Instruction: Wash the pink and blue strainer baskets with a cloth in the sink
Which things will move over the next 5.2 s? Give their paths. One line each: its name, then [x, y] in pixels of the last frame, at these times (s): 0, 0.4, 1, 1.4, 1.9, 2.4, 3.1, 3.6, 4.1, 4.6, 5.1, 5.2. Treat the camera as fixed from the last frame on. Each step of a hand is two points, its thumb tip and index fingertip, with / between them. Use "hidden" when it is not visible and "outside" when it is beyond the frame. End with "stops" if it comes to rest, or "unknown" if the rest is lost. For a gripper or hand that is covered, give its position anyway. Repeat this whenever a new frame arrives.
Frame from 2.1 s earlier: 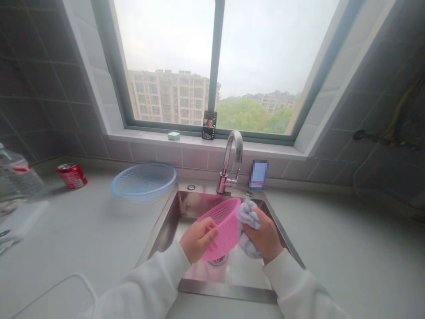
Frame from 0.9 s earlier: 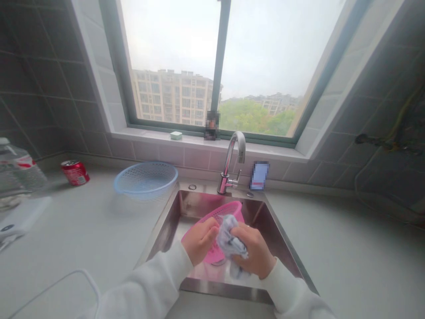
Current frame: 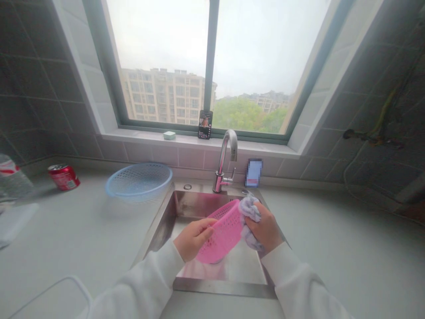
pink strainer basket: [220, 231] [215, 229] [210, 226] [215, 233] [216, 229] [214, 226] [216, 230] [215, 230] [216, 230] [215, 228] stops
white-grey cloth: [250, 220] [223, 243] [237, 227] [240, 224] [240, 225] [235, 227] [244, 222] [242, 222] [242, 222] [243, 220] [231, 230] [222, 236]
left hand: [215, 229]/[221, 229] [213, 225]/[211, 234] [216, 225]/[217, 235] [211, 227]/[211, 235] [214, 222]/[208, 236] [215, 222]/[209, 235] [212, 224]/[214, 231] [214, 221]/[207, 235] [212, 222]/[208, 236] [219, 228]/[207, 235] [212, 231]/[213, 234] [211, 233]/[211, 234]
right hand: [247, 215]/[248, 212] [226, 243]/[225, 240] [234, 229]/[231, 222] [237, 226]/[238, 223] [237, 227]/[236, 222] [233, 232]/[233, 229] [242, 219]/[241, 215] [238, 221]/[236, 215] [239, 220]/[238, 215] [240, 217]/[239, 210] [229, 236]/[229, 232] [223, 242]/[223, 240]

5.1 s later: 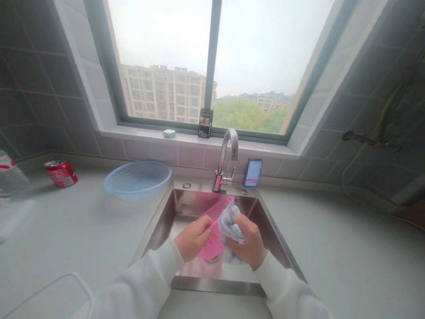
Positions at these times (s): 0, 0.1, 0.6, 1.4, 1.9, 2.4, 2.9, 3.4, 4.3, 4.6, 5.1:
white-grey cloth: [230, 229] [221, 235] [218, 240] [233, 228] [225, 235] [221, 241] [246, 218] [239, 223] [239, 223] [227, 233] [220, 243]
left hand: [211, 230]/[213, 233] [211, 232]/[210, 233] [215, 223]/[210, 234] [215, 226]/[213, 234] [213, 222]/[219, 237] [212, 224]/[221, 234] [217, 232]/[222, 234] [213, 222]/[215, 234] [216, 230]/[221, 229] [214, 229]/[212, 234] [210, 222]/[223, 231]
right hand: [229, 235]/[228, 232] [223, 241]/[222, 239] [217, 247]/[219, 245] [230, 233]/[231, 230] [223, 241]/[226, 240] [221, 245]/[223, 245] [244, 214]/[245, 210] [235, 221]/[235, 216] [235, 224]/[236, 221] [225, 239]/[226, 238] [221, 247]/[222, 246]

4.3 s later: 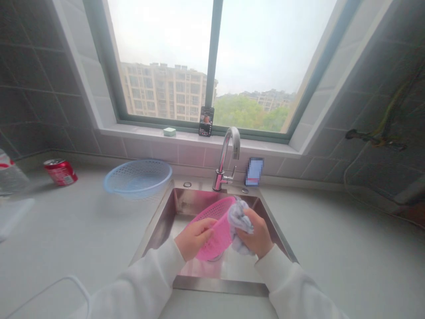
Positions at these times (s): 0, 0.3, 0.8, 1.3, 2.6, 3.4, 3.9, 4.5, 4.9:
white-grey cloth: [240, 223] [229, 233] [221, 243] [217, 248] [244, 221] [247, 221] [243, 222] [247, 220] [243, 222]
left hand: [218, 230]/[222, 228] [215, 229]/[213, 234] [211, 223]/[224, 231] [211, 225]/[225, 231] [215, 228]/[210, 236] [217, 230]/[219, 228] [215, 223]/[209, 235] [215, 224]/[208, 235] [214, 227]/[217, 230]
right hand: [237, 224]/[237, 221] [226, 239]/[228, 238] [223, 247]/[224, 246] [219, 249]/[220, 249] [240, 218]/[239, 213] [243, 217]/[244, 211] [239, 221]/[237, 215] [245, 215]/[244, 210] [240, 222]/[239, 215]

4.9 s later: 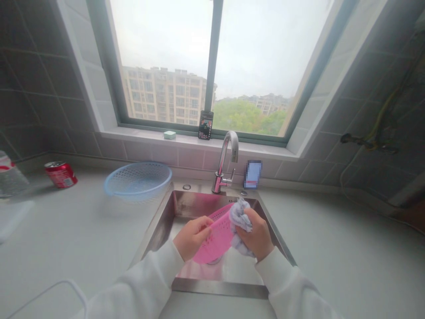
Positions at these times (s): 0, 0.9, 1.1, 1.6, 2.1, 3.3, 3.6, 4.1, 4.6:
white-grey cloth: [241, 223] [248, 222] [242, 223] [244, 221] [239, 226] [229, 229] [244, 222] stops
left hand: [213, 228]/[215, 231] [215, 226]/[207, 237] [216, 227]/[216, 233] [212, 224]/[219, 234] [217, 227]/[218, 232] [212, 222]/[206, 235] [214, 226]/[215, 233] [212, 232]/[209, 238] [217, 228]/[208, 239]
right hand: [238, 224]/[238, 217] [244, 214]/[244, 211] [239, 221]/[240, 218] [241, 218]/[240, 213] [236, 224]/[235, 216] [226, 234]/[226, 230] [241, 219]/[241, 214] [239, 221]/[237, 214] [238, 222]/[236, 214]

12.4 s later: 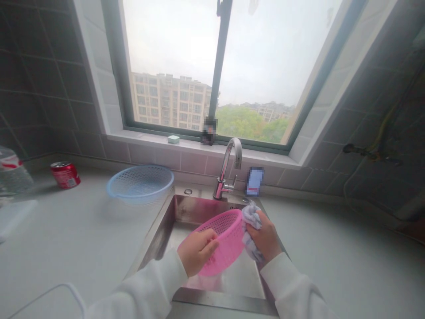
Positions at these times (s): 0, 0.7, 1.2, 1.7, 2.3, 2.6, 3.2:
pink strainer basket: [219, 242] [209, 238] [210, 235] [214, 242] [213, 235] [208, 234] [211, 236]
white-grey cloth: [251, 227] [235, 237] [236, 234] [239, 232] [237, 234] [229, 239] [242, 231]
left hand: [221, 239]/[217, 249] [215, 229]/[211, 243] [216, 230]/[212, 241] [217, 235]/[219, 237] [214, 227]/[220, 243] [212, 228]/[217, 245] [220, 235]/[220, 248]
right hand: [248, 222]/[248, 219] [232, 240]/[231, 233] [233, 235]/[231, 225] [237, 234]/[238, 230] [233, 239]/[233, 234] [229, 245]/[226, 235] [240, 229]/[239, 219]

